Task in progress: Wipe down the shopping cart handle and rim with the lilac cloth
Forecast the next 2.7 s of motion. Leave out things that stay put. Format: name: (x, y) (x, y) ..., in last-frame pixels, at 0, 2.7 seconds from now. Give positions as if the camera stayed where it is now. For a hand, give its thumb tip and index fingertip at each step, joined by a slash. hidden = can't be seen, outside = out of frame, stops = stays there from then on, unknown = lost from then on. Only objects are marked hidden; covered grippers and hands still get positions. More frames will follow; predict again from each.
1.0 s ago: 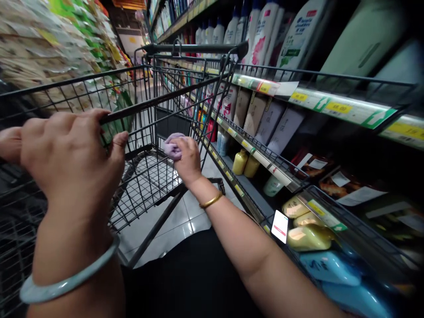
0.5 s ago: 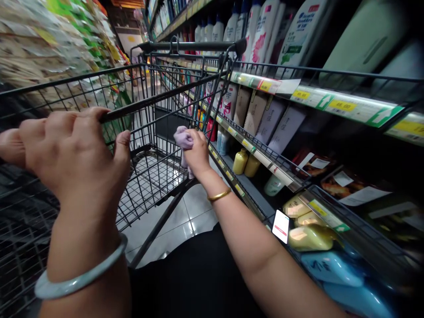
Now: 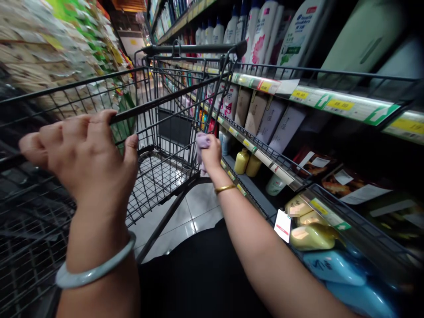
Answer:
left hand: (140, 139)/(121, 111) (129, 136)/(114, 114)

